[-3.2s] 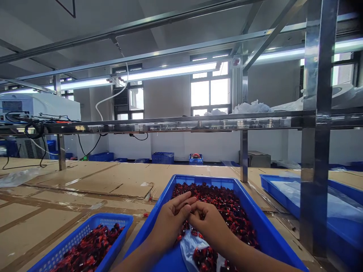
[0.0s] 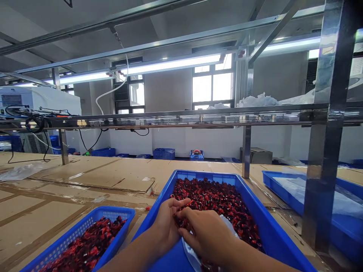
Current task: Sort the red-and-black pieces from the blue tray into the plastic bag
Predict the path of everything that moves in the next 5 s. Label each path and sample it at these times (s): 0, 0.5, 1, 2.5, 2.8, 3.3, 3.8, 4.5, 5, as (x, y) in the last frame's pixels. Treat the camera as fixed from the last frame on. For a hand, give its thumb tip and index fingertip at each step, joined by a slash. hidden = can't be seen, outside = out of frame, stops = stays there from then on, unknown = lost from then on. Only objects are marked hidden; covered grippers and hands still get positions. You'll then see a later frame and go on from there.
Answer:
handful of red-and-black pieces: (181, 219) (181, 219) (184, 216) (203, 206) (206, 208) hidden hidden (201, 203) (198, 203)
left hand: (181, 202)/(189, 200) (189, 195)/(191, 204) (193, 202)/(193, 200) (193, 211)/(195, 205) (183, 219)/(191, 202) (187, 206)/(187, 190) (186, 194)/(186, 186) (188, 198)/(185, 186) (187, 199)/(185, 183)
right hand: (184, 233)/(180, 222) (193, 208)/(187, 198) (191, 202)/(189, 194) (198, 191)/(202, 204) (200, 191)/(201, 200) (186, 207)/(196, 217) (190, 211)/(184, 207) (195, 201)/(188, 191) (196, 200)/(190, 195)

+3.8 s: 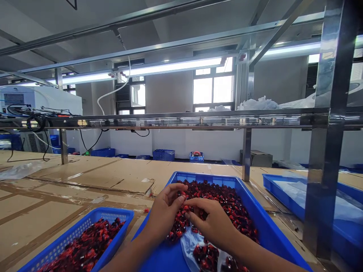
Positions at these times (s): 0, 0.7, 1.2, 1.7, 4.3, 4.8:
handful of red-and-black pieces: hidden (201, 206) (198, 206) (205, 214) (140, 246) hidden
left hand: (186, 197)/(185, 188) (187, 200)/(185, 189) (186, 202)/(185, 186) (193, 208)/(190, 190) unknown
right hand: (189, 214)/(183, 210) (195, 204)/(188, 193) (195, 203)/(189, 197) (201, 193)/(194, 203) (118, 238)/(127, 252) (75, 227)/(84, 215)

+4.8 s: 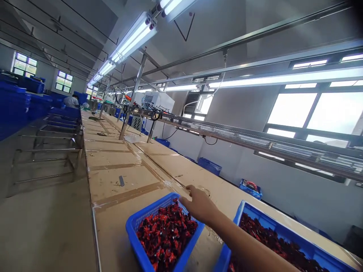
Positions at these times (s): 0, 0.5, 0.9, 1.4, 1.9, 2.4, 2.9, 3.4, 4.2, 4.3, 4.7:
right hand: (184, 201)/(187, 194) outside outside outside outside outside outside outside outside outside outside

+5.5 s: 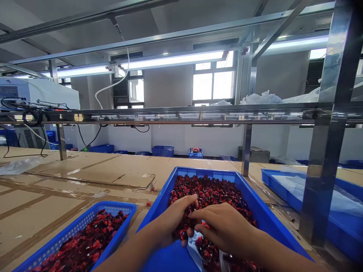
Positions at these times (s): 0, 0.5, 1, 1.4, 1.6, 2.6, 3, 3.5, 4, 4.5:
handful of red-and-black pieces: (185, 224) (189, 224) (194, 210) (195, 210) (196, 213) (194, 211) (194, 213) (198, 215) (197, 215) (196, 212)
left hand: (197, 194)/(199, 208) (200, 197)/(201, 212) (206, 208)/(204, 213) (203, 214)/(202, 215) (207, 212)/(203, 215) (204, 212)/(203, 215) (201, 215)/(200, 216) (198, 219)/(200, 215) (202, 215)/(201, 215) (199, 216)/(203, 214)
right hand: (200, 227)/(190, 219) (204, 217)/(196, 210) (217, 185)/(218, 193) (200, 211)/(203, 210) (202, 208)/(203, 210) (209, 209)/(205, 201) (212, 188)/(211, 196) (199, 215)/(205, 218) (207, 211)/(201, 207) (209, 214)/(202, 208)

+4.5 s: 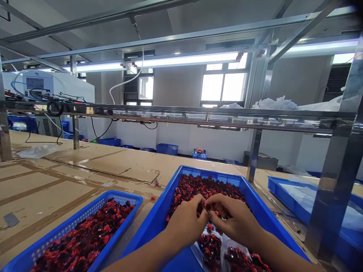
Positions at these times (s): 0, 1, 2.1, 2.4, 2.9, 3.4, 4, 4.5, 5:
handful of red-and-black pieces: (200, 209) (203, 211) (200, 208) (201, 221) (197, 227) (193, 218) (195, 228) (198, 223) (196, 225)
left hand: (203, 213)/(207, 212) (205, 215)/(208, 215) (214, 209)/(208, 215) (210, 198)/(212, 220) (205, 195)/(215, 221) (194, 185)/(206, 210) (198, 190)/(205, 224) (200, 190)/(211, 221) (200, 189)/(210, 223)
right hand: (213, 213)/(207, 206) (206, 210)/(200, 201) (212, 200)/(211, 196) (225, 185)/(227, 194) (206, 210)/(201, 206) (210, 202)/(210, 210) (199, 213)/(195, 217) (205, 195)/(209, 212) (212, 193)/(214, 208)

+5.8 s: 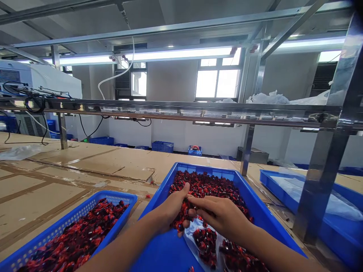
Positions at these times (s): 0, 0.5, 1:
handful of red-and-black pieces: (183, 215) (186, 220) (189, 209)
left hand: (191, 180)/(198, 206) (197, 186)/(199, 216) (195, 187)/(201, 197)
right hand: (201, 211)/(189, 200) (201, 212)/(191, 205) (205, 194)/(205, 197)

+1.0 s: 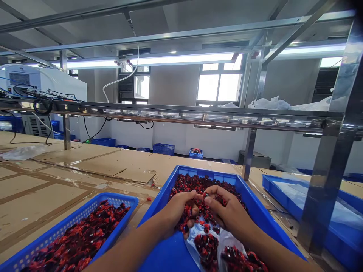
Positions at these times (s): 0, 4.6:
right hand: (207, 198)/(206, 202) (192, 210)/(183, 206)

